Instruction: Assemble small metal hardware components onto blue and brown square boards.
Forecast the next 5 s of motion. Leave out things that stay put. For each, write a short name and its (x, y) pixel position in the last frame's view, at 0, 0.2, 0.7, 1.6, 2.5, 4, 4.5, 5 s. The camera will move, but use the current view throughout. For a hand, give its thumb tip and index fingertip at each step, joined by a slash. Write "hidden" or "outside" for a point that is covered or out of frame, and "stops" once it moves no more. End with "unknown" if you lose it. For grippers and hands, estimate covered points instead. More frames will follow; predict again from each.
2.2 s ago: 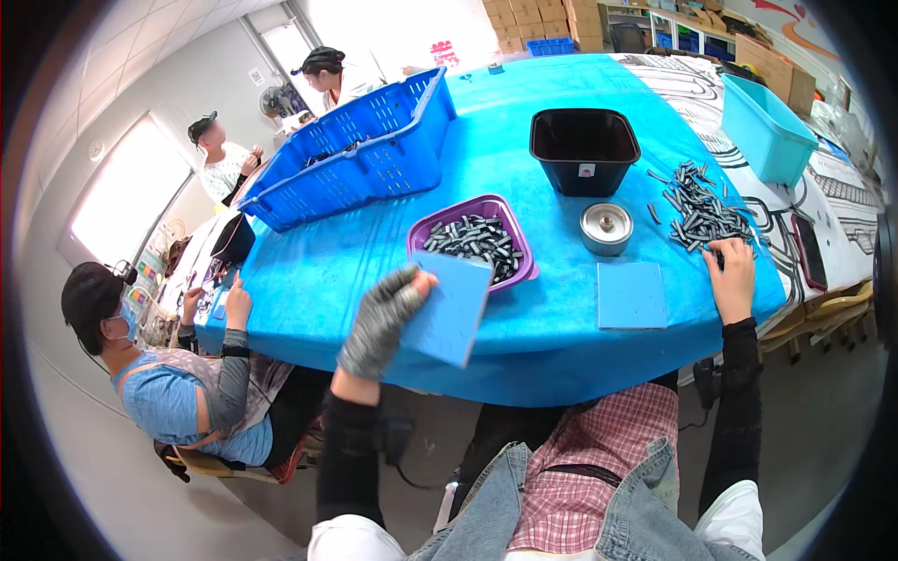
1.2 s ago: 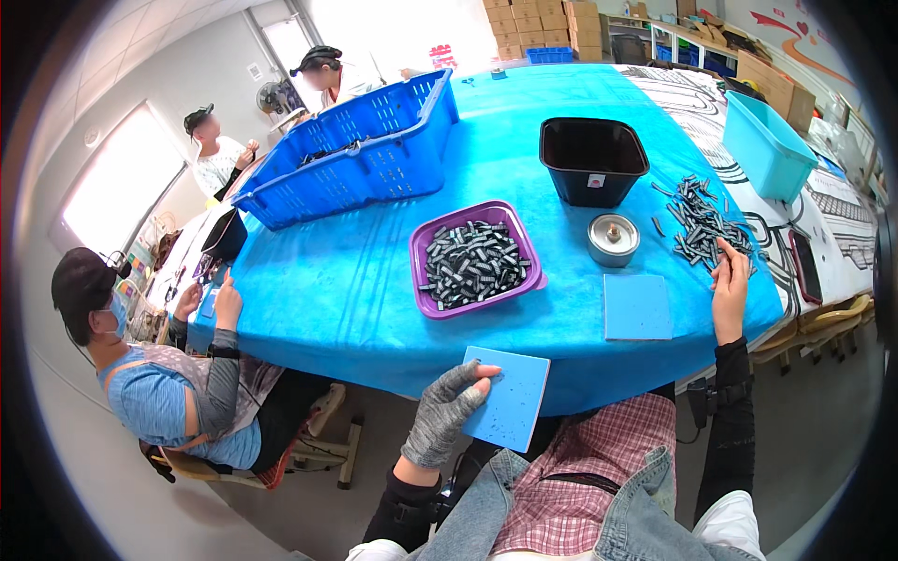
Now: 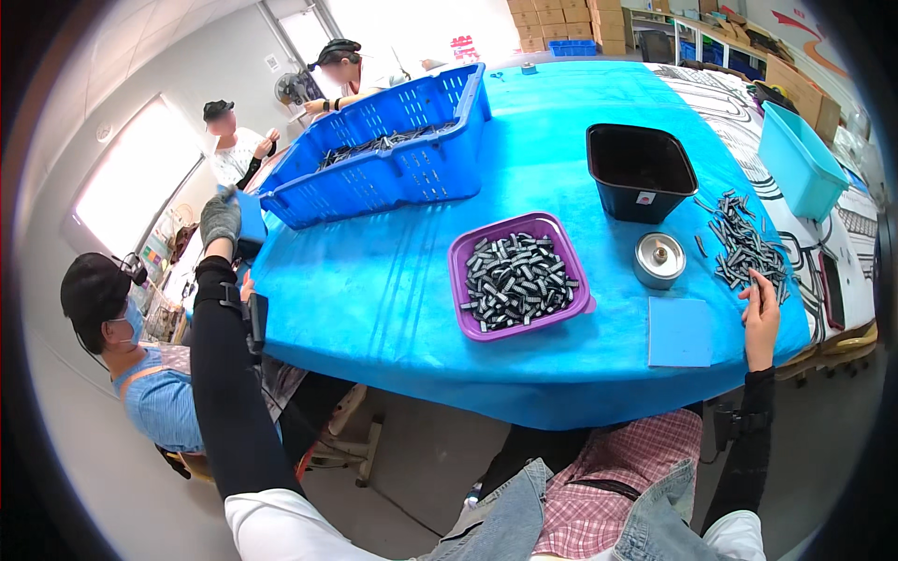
blue square board with brown back: (247, 219) (248, 218) (227, 209) (362, 325) (492, 469) (230, 223) (243, 239) (332, 281)
left hand: (233, 196)/(229, 187) (235, 202)/(233, 191) (217, 195)/(214, 180) (348, 311)/(353, 281) (483, 416)/(503, 444) (202, 193)/(202, 207) (217, 229)/(238, 234) (309, 253)/(327, 267)
right hand: (754, 284)/(752, 266) (754, 281)/(753, 271) (746, 281)/(743, 281) (738, 288)/(740, 278) (735, 284)/(738, 274) (736, 293)/(735, 290) (731, 290)/(735, 280) (736, 287)/(741, 277)

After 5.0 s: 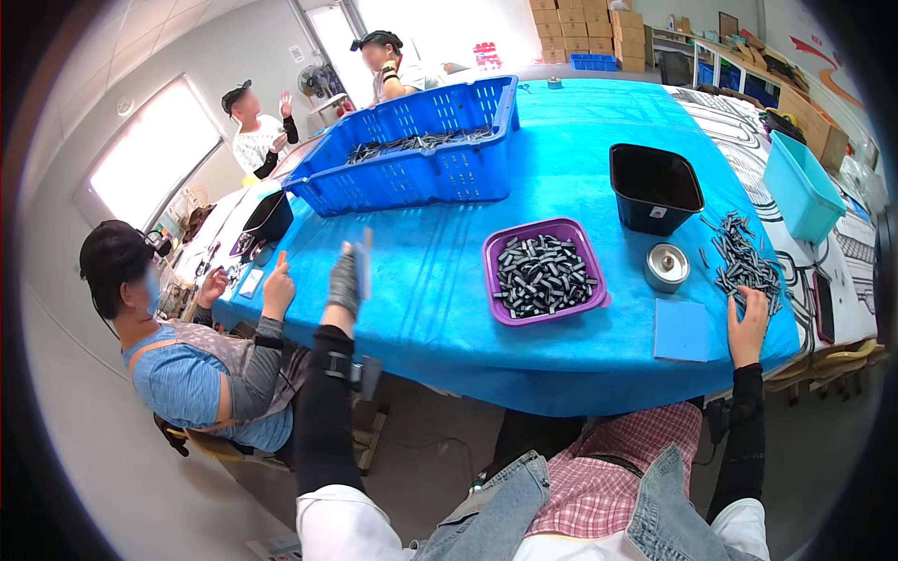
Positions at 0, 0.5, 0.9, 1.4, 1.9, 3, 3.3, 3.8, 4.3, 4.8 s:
blue square board with brown back: (363, 265) (394, 302) (388, 308) (285, 209) (333, 233) (283, 190) (295, 209) (417, 311) (409, 316) (405, 313)
left hand: (344, 237)/(359, 252) (373, 273)/(391, 276) (364, 276)/(384, 278) (263, 181)/(280, 179) (320, 211)/(317, 223) (260, 172)/(252, 168) (275, 172)/(267, 167) (400, 269)/(409, 263) (391, 275)/(408, 264) (387, 274)/(409, 261)
right hand: (735, 299)/(740, 290) (736, 306)/(738, 304) (685, 307)/(684, 288) (740, 316)/(745, 311) (740, 321)/(743, 312) (748, 323)/(748, 316) (749, 324)/(749, 316) (750, 317)/(751, 309) (652, 332)/(650, 304) (629, 337)/(623, 307)

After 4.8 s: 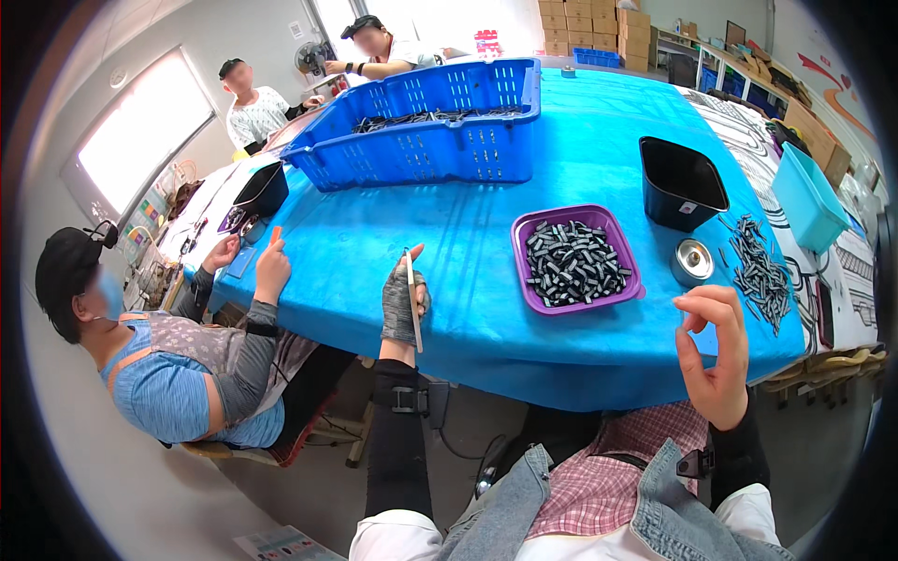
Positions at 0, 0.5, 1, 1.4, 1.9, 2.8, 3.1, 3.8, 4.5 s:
blue square board with brown back: (414, 300) (411, 302) (445, 407) (339, 422) (345, 421) (368, 385) (371, 306) (406, 325) (415, 328)
left hand: (396, 258)/(419, 244) (396, 264)/(417, 253) (413, 333)/(448, 347) (301, 385)/(357, 376) (322, 381)/(368, 379) (389, 315)/(403, 334) (398, 264)/(403, 264) (422, 287)/(437, 287) (427, 296)/(445, 293)
right hand: (680, 331)/(682, 300) (551, 537)/(513, 494) (659, 304)/(644, 317) (858, 245)/(828, 181) (839, 239)/(808, 176) (564, 203)/(563, 115) (497, 293)/(490, 285) (517, 383)/(529, 382) (533, 389)/(545, 390)

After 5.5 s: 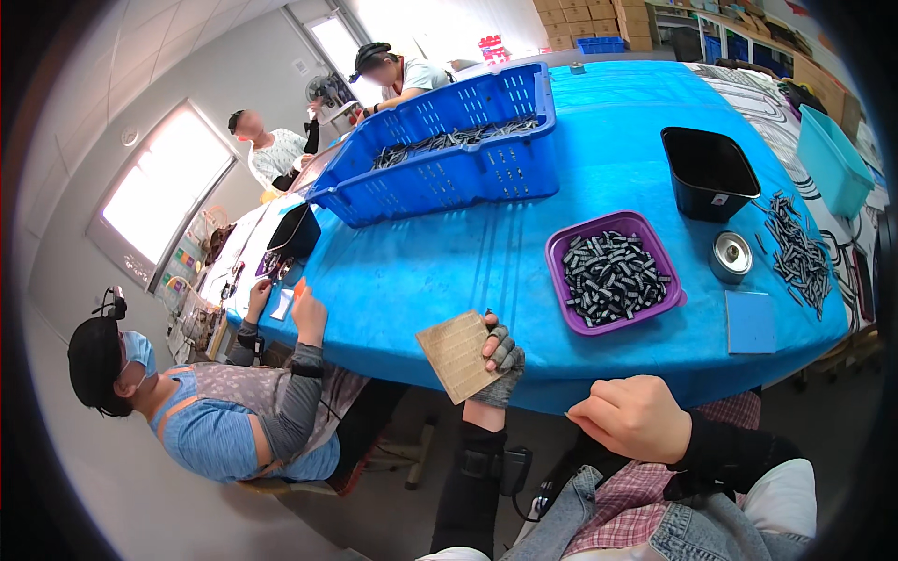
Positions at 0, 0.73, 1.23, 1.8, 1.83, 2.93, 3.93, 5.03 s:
blue square board with brown back: (460, 356) (462, 354) (464, 354) (465, 357) (468, 353) (653, 418) (595, 450) (646, 492)
left hand: (473, 324)/(489, 315) (474, 322)/(491, 314) (473, 320)/(491, 314) (470, 323)/(494, 317) (467, 324)/(495, 316) (623, 403)/(618, 371) (602, 370)/(629, 388) (700, 409)/(712, 386)
right hand: (578, 417)/(588, 415) (574, 430)/(601, 426) (577, 429)/(605, 425) (582, 430)/(608, 427) (584, 430)/(611, 427) (768, 293)/(777, 283) (771, 288)/(775, 286) (770, 375)/(780, 360)

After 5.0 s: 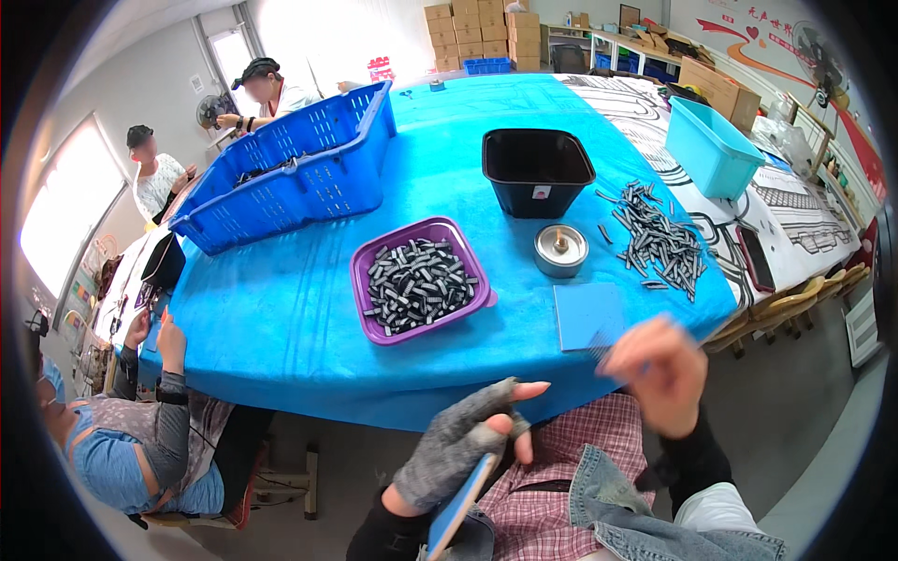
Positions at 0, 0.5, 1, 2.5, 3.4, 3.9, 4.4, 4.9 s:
blue square board with brown back: (462, 505) (477, 490) (491, 478) (154, 267) (183, 253) (250, 320) hidden hidden
small dark metal component: (599, 348) (500, 411) (504, 405) hidden hidden (264, 284) hidden hidden
left hand: (504, 415)/(535, 388) (496, 417)/(492, 400) (514, 411)/(505, 399) (138, 217)/(136, 222) (173, 203)/(168, 205) (260, 276)/(255, 277) (259, 309)/(258, 299) (270, 274)/(271, 269)
right hand: (615, 370)/(622, 352) (514, 421)/(508, 403) (522, 414)/(504, 369) (545, 420)/(541, 406) (492, 421)/(487, 408) (440, 448)/(435, 434) (192, 333)/(172, 273) (156, 283)/(155, 238)

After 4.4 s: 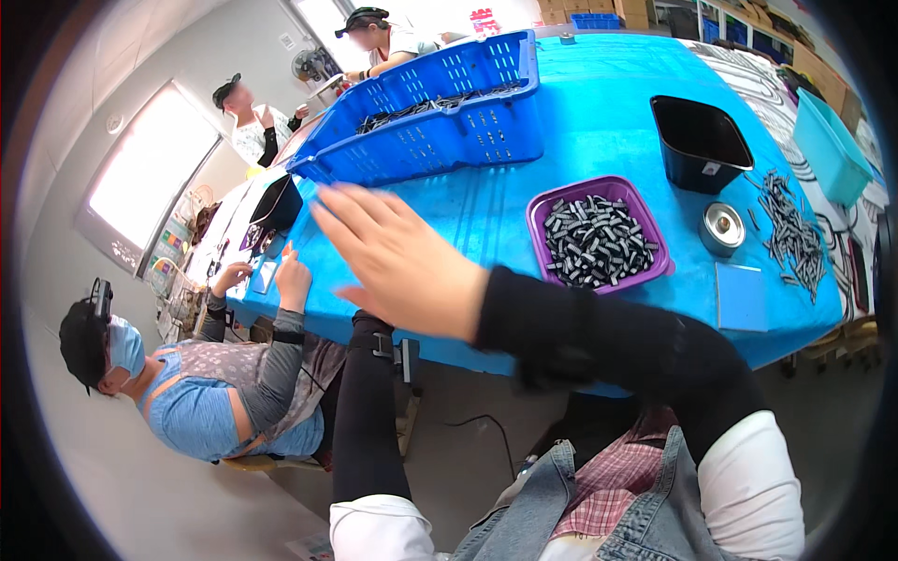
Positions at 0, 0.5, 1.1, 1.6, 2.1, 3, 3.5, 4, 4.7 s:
blue square board with brown back: hidden hidden hidden (408, 290) (444, 301) (458, 289) (432, 284) (289, 508) (518, 485)
small dark metal component: hidden hidden hidden (418, 250) (429, 247) (452, 242) (423, 239) (457, 285) (546, 405)
left hand: (399, 254)/(397, 244) (408, 219)/(408, 214) (413, 210)/(413, 208) (414, 246)/(413, 247) (422, 254)/(417, 247) (447, 241)/(442, 239) (418, 232)/(421, 233) (238, 447)/(260, 441) (532, 411)/(525, 397)
right hand: (342, 283)/(324, 215) (285, 227)/(284, 179) (360, 320)/(380, 294) (402, 332)/(420, 312) (303, 232)/(298, 199) (278, 206)/(295, 167) (296, 259)/(320, 168) (753, 116)/(600, 43) (555, 413)/(550, 401)

